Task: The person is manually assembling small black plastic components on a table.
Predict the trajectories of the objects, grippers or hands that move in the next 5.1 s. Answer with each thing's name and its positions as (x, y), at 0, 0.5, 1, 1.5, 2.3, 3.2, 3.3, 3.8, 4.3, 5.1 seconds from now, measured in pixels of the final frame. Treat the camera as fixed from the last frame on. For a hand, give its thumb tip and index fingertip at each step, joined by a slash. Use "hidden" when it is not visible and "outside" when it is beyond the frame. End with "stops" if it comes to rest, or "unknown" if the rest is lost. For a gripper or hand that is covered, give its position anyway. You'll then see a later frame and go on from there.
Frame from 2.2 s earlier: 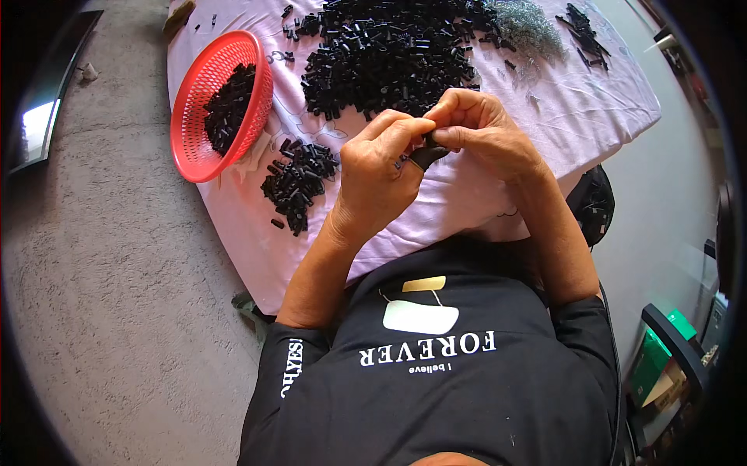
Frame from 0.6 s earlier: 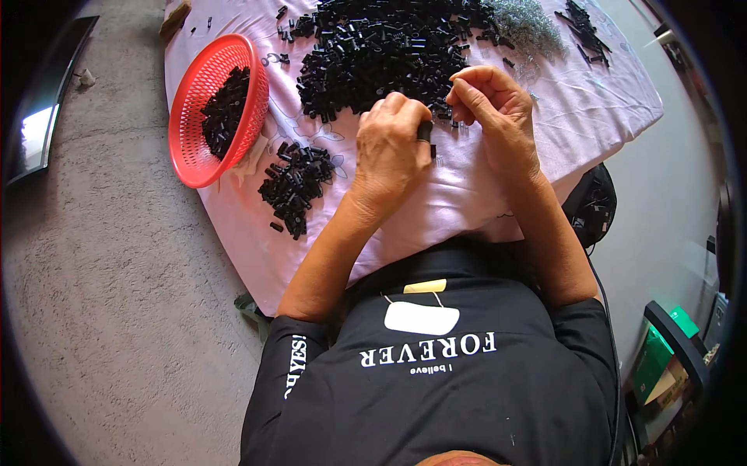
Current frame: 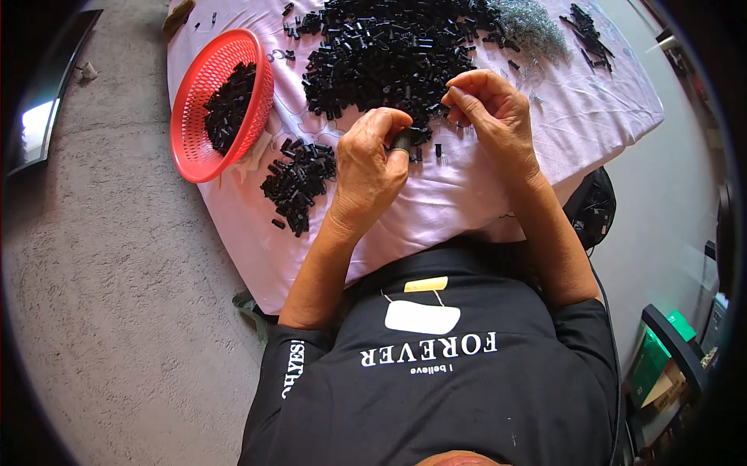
small black plastic clip: hidden hidden hidden hidden hidden (424, 116) (420, 111) (417, 119) (420, 123) (432, 102)
left hand: (393, 144)/(403, 124) (396, 146)/(405, 128) (402, 146)/(415, 126) (404, 148)/(407, 135) (398, 127)/(394, 111) (417, 125)/(420, 119) (409, 121)/(413, 112) (388, 131)/(406, 109) (405, 125)/(415, 117) (402, 145)/(408, 129)

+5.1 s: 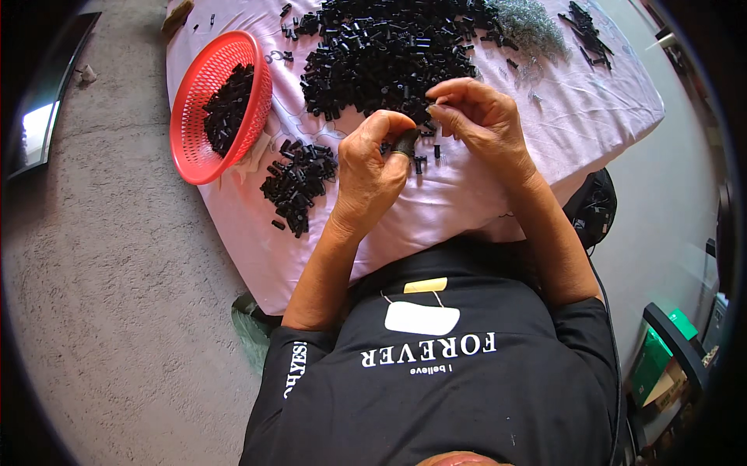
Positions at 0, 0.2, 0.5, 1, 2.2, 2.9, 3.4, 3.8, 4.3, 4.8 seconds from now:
left hand: (401, 145)/(407, 129) (393, 145)/(406, 123) (401, 138)/(415, 116) (409, 130)/(416, 114) (440, 297)/(460, 278) (518, 230)/(528, 212) (442, 327)/(440, 322) (312, 402)/(296, 396) (264, 414)/(249, 405) (406, 174)/(430, 154)
right hand: (431, 113)/(431, 105) (440, 105)/(440, 97) (441, 101)/(430, 100) (435, 108)/(425, 112) (438, 101)/(427, 103) (435, 102)/(422, 102) (437, 103)/(426, 101) (431, 104)/(419, 104) (440, 103)/(427, 101) (443, 95)/(434, 94)

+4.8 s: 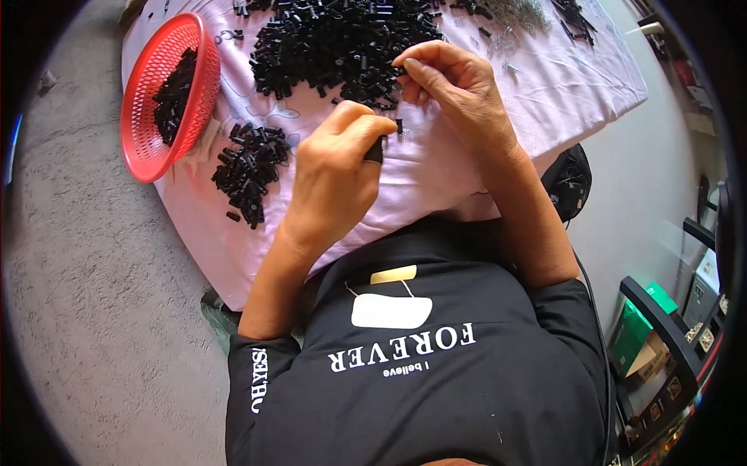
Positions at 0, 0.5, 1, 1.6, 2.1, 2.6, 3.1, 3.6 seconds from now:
small black plastic clip: (400, 70) (403, 70) (402, 77) (393, 87) (393, 93) (392, 95) (395, 91) (397, 85)
left hand: (365, 152)/(390, 129) (389, 149)/(402, 135) (366, 122)/(381, 102) (376, 113)/(378, 95) (370, 122)/(376, 99) (373, 125)/(377, 105) (386, 149)/(390, 140) (374, 141)/(402, 120)
right hand: (406, 64)/(395, 64) (409, 63)/(396, 64) (408, 67)/(395, 71) (402, 76)/(387, 79) (397, 84)/(385, 88) (398, 88)/(378, 89) (400, 85)/(383, 82) (405, 77)/(390, 77)

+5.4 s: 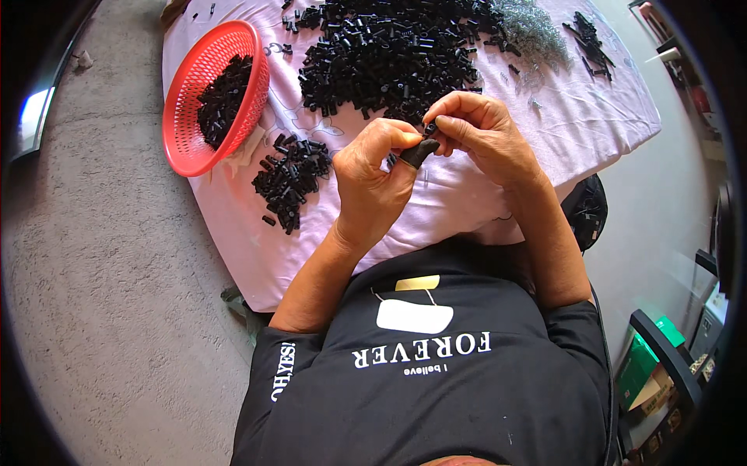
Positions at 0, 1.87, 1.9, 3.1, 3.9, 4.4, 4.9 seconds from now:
small black plastic clip: (430, 128) (447, 117) (445, 119) (434, 135) (437, 133) (441, 137) (443, 142)
left hand: (419, 149)/(414, 142) (425, 151)/(419, 145) (425, 150)/(419, 144) (416, 156)/(414, 152) (434, 151)/(423, 142) (427, 157)/(442, 119) (442, 160)/(444, 127)
right hand: (437, 119)/(427, 120) (458, 111)/(443, 104) (456, 112)/(442, 105) (443, 131)/(431, 124) (445, 127)/(428, 120) (448, 127)/(431, 99) (448, 132)/(431, 108)

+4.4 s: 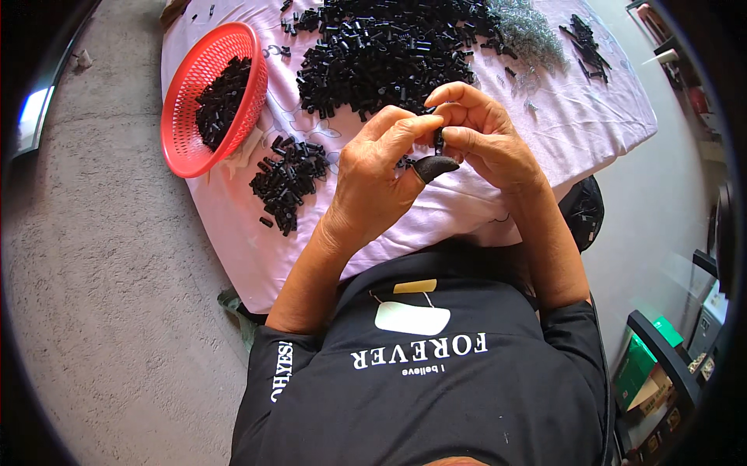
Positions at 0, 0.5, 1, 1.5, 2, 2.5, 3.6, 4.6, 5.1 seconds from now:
left hand: (423, 159)/(439, 122) (439, 163)/(441, 130) (430, 164)/(440, 136) (425, 165)/(440, 147) (298, 174)/(299, 151) (362, 156)/(368, 143) (375, 151)/(372, 141) (367, 156)/(382, 139) (371, 155)/(381, 141)
right hand: (444, 130)/(428, 102) (444, 135)/(427, 111) (442, 141)/(432, 120) (447, 146)/(432, 121) (460, 104)/(443, 93) (492, 80)/(477, 74) (432, 119)/(427, 112) (429, 115)/(428, 115) (429, 115)/(422, 111)

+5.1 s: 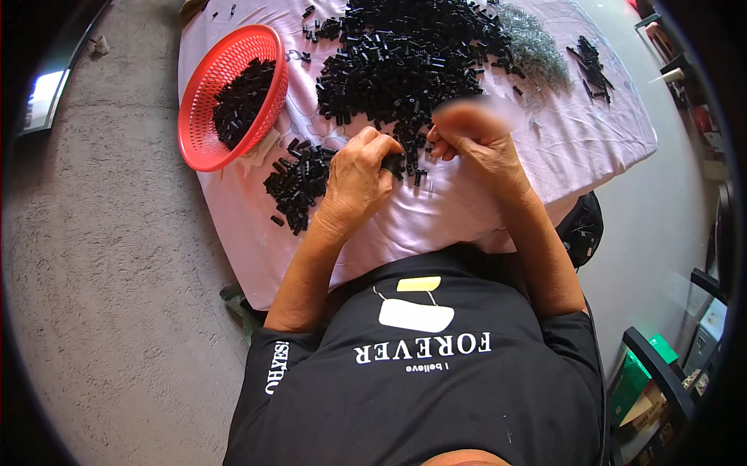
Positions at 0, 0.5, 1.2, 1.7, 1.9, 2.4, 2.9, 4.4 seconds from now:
small black plastic clip: hidden (420, 138) (430, 139) (429, 134) (430, 134) (431, 137) (430, 140) (436, 135)
left hand: (383, 163)/(393, 150) (404, 157)/(411, 140) (416, 151)/(424, 136) (417, 144)/(421, 133) (416, 143)/(416, 133) (414, 151)/(417, 140) (415, 154)/(418, 144) (403, 181)/(415, 168)

